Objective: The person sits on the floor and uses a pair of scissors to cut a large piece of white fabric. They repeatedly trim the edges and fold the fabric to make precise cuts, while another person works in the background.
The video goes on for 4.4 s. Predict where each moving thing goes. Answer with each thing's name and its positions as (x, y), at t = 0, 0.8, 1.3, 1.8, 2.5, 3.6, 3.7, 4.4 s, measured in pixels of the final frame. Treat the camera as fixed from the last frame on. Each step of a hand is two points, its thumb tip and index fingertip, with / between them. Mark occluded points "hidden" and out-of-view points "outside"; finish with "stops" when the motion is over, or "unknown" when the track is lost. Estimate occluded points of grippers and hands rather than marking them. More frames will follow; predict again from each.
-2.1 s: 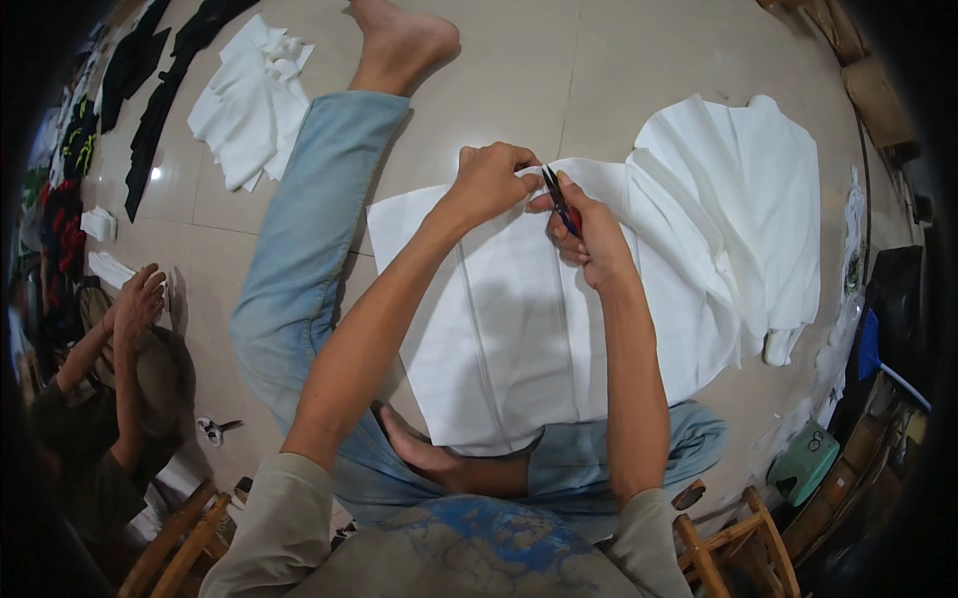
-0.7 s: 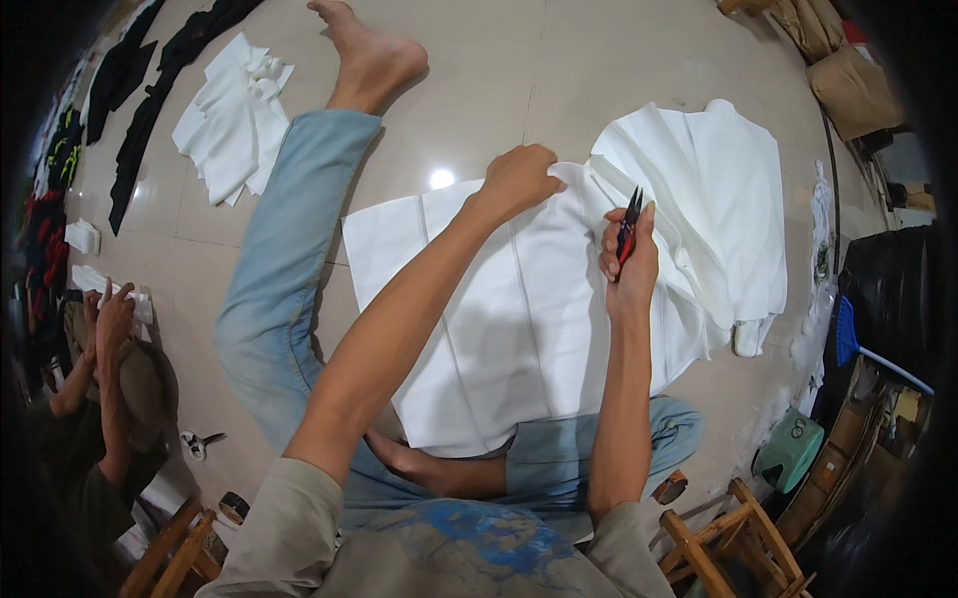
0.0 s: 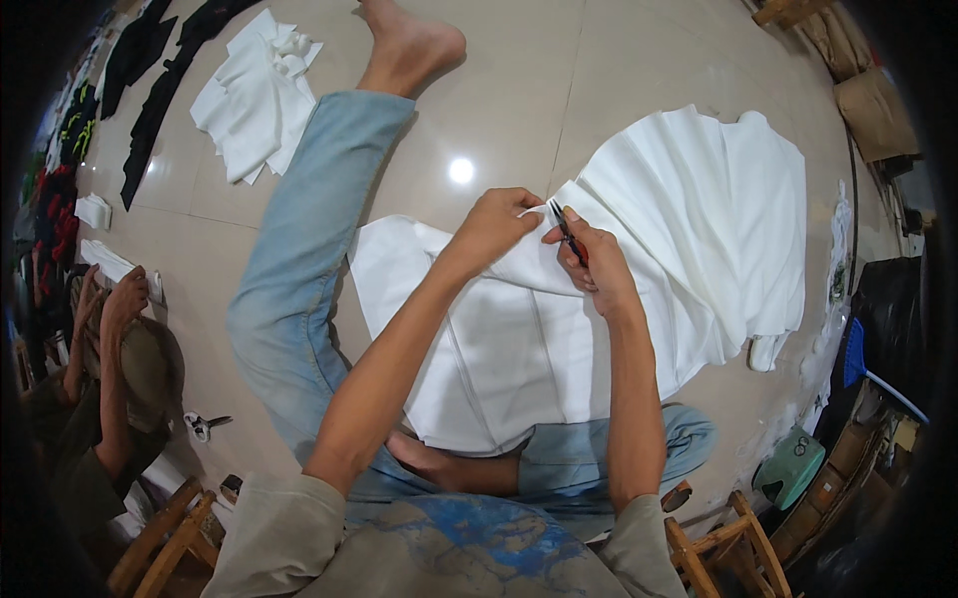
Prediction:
large white fabric: (606, 277) (602, 284) (600, 283) (609, 277) (587, 273) (598, 268) (599, 261) (594, 236)
red and blue thread snips: (569, 236) (562, 230) (586, 217) (646, 213) (531, 228) (592, 189) (605, 172) (625, 254)
left hand: (539, 216)/(538, 209) (530, 222)/(540, 213) (538, 217)/(543, 218) (498, 249)/(480, 258) (487, 217)/(470, 191) (429, 313)/(451, 281) (431, 313)/(452, 281) (489, 256)/(478, 198)
right hand: (570, 209)/(549, 244) (560, 201)/(545, 239) (593, 187)/(566, 219) (613, 201)/(632, 200) (539, 202)/(510, 230) (578, 179)/(575, 191) (592, 163)/(594, 175) (618, 252)/(631, 253)

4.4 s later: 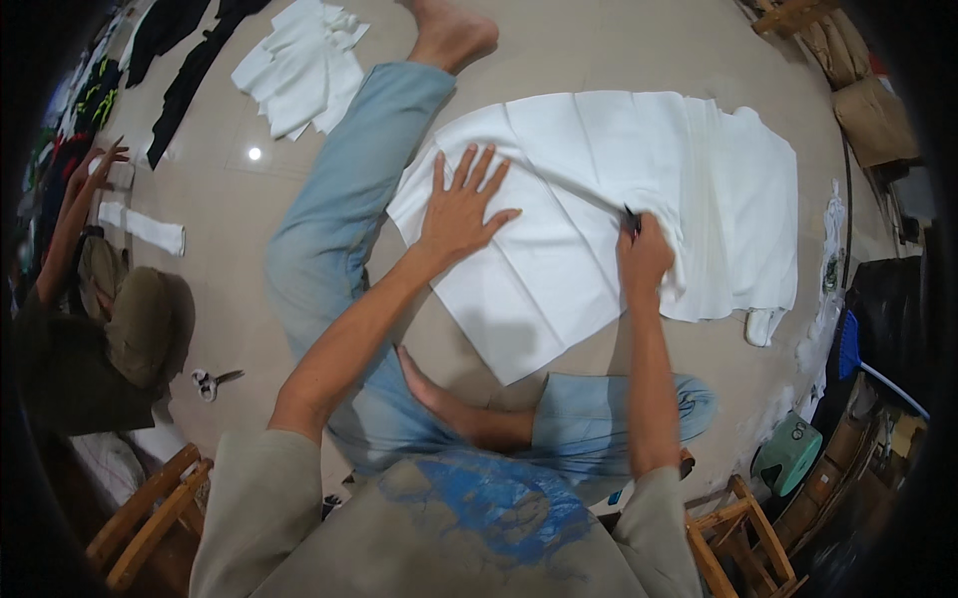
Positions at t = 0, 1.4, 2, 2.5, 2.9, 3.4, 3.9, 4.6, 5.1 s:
large white fabric: (606, 202) (657, 204) (651, 208) (641, 205) (642, 203) (626, 194) (625, 191) (627, 198) (623, 199)
red and blue thread snips: (632, 223) (611, 349) stops
left hand: (515, 213)/(509, 162) (579, 302)/(605, 298) (570, 295)/(581, 289) (575, 289)/(576, 279) (574, 295)/(576, 283) (573, 275)/(577, 233) (580, 272)/(580, 229) (537, 245)/(516, 195) (528, 234)/(513, 189)
right hand: (626, 221)/(637, 221) (540, 316)/(530, 329) (540, 320)/(527, 339) (546, 319)/(533, 331) (578, 311)/(564, 318) (598, 310)/(593, 305) (649, 343)/(646, 344) (648, 317)/(628, 324) (641, 368)/(664, 356)

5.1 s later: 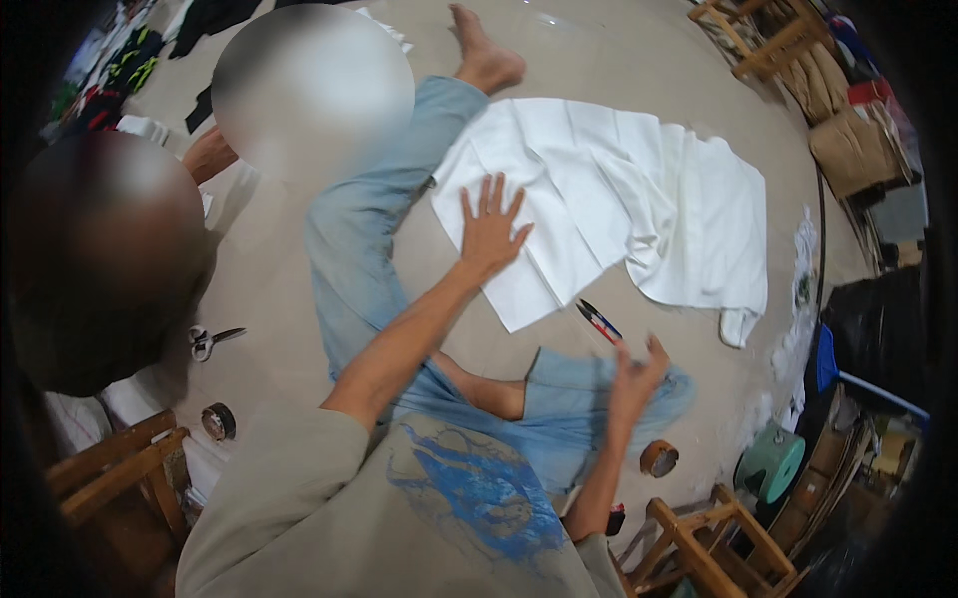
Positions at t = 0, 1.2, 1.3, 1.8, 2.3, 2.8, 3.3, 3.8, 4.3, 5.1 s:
large white fabric: (611, 202) (626, 197) (628, 201) (630, 203) (627, 211) stops
left hand: (531, 227)/(521, 189) (521, 224)/(503, 182) (519, 224)/(502, 184) (522, 225)/(506, 183) (517, 221)/(498, 180) (520, 220)/(500, 178) (548, 282)/(537, 230) (546, 277)/(536, 229) (543, 263)/(533, 220) (542, 259)/(518, 205)
right hand: (626, 349)/(647, 341) (617, 306)/(598, 311) (623, 308)/(604, 313) (655, 368)/(649, 375) (616, 319)/(604, 321) (646, 366)/(641, 368) (598, 320)/(585, 329) (582, 328)/(576, 333) (660, 374)/(652, 379) (588, 310)/(583, 318)

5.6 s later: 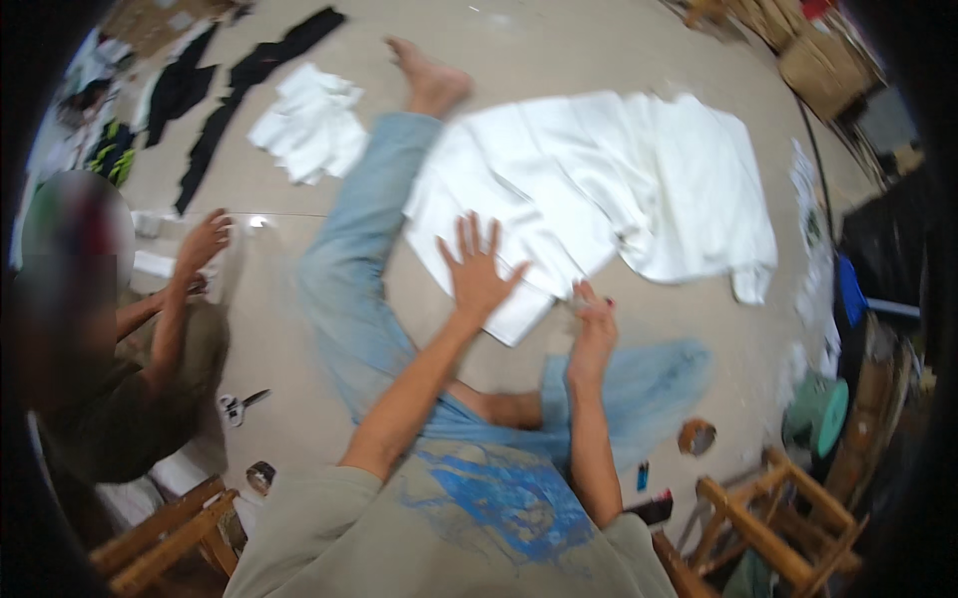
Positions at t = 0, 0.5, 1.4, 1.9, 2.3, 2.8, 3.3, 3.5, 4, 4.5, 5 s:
large white fabric: (591, 194) (583, 186) (585, 182) (585, 182) (586, 182) (570, 183) (577, 182) (576, 185) (568, 185) (586, 192) (591, 201)
right hand: (597, 304)/(588, 309) (673, 358)/(669, 366) (590, 299)/(592, 303) (603, 359)/(607, 359) (658, 322)/(643, 307) (571, 323)/(581, 342) (659, 358)/(651, 353) (621, 302)/(612, 303) (575, 340)/(586, 356) (649, 324)/(636, 307) (564, 334)/(578, 348)

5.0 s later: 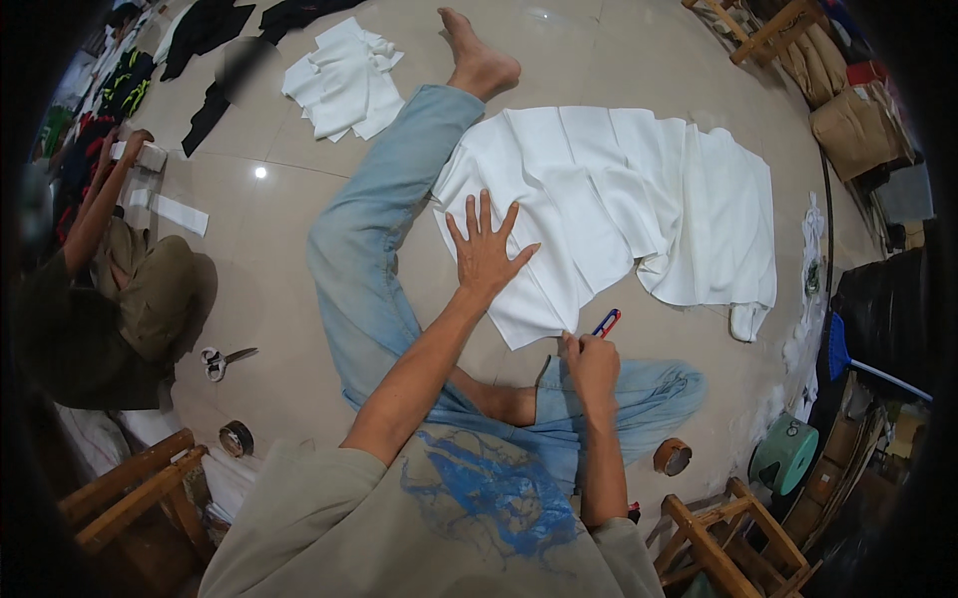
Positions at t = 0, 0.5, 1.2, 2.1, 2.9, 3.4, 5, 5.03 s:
large white fabric: (617, 209) (617, 207) (620, 211) (617, 210) (614, 207) (622, 207) (655, 203) (658, 203)
left hand: (536, 246)/(516, 202) (536, 242)/(514, 200) (534, 243)/(513, 199) (530, 232)/(507, 193) (528, 231)/(505, 190) (528, 228)/(501, 188) (554, 321)/(549, 317) (553, 320)/(548, 317)
right hand: (568, 335)/(579, 350) (643, 418)/(642, 435) (573, 353)/(587, 374) (624, 318)/(618, 313) (611, 407)/(624, 428) (689, 389)/(679, 379) (555, 326)/(551, 325) (554, 326)/(551, 326)

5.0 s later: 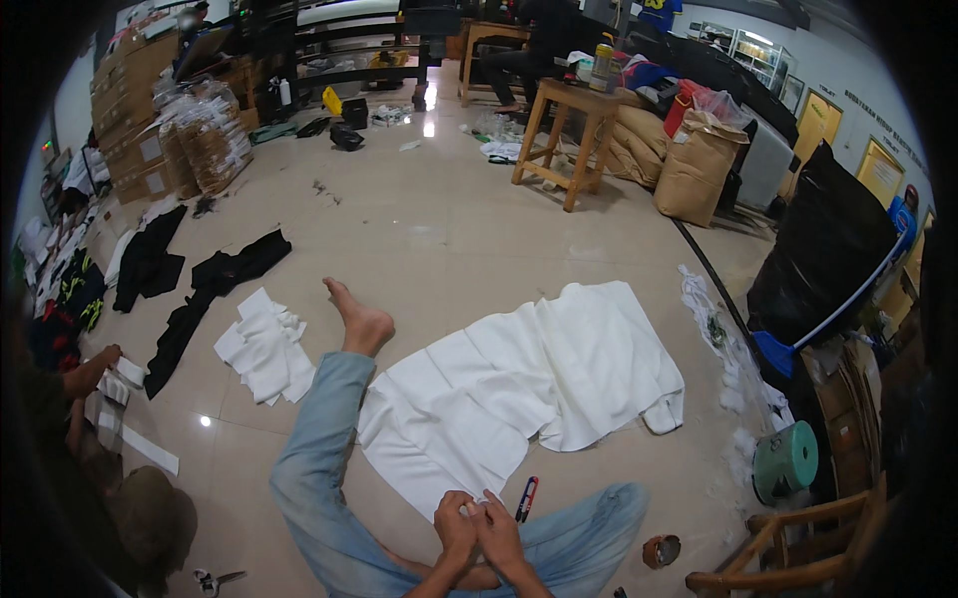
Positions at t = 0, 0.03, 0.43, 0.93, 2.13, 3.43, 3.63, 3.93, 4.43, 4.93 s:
large white fabric: (516, 386) (519, 384) (505, 382) (492, 395) (505, 408) (500, 409) (499, 408) (497, 408) (501, 419) (499, 421)
left hand: (478, 504)/(474, 503) (477, 504)/(473, 503) (482, 500)/(477, 500) (485, 501)/(481, 497) (439, 452)/(412, 420) (383, 414)/(370, 407) (372, 419)/(362, 407) (365, 409)/(353, 396) (445, 475)/(434, 493) (404, 456)/(403, 472)
right hand: (474, 507)/(476, 508) (474, 507)/(476, 508) (493, 506)/(489, 506) (501, 504)/(495, 513) (530, 486)/(515, 494) (546, 483)/(536, 497) (541, 487)/(534, 503) (555, 506)/(550, 523) (545, 502)/(535, 516) (541, 504)/(535, 522)

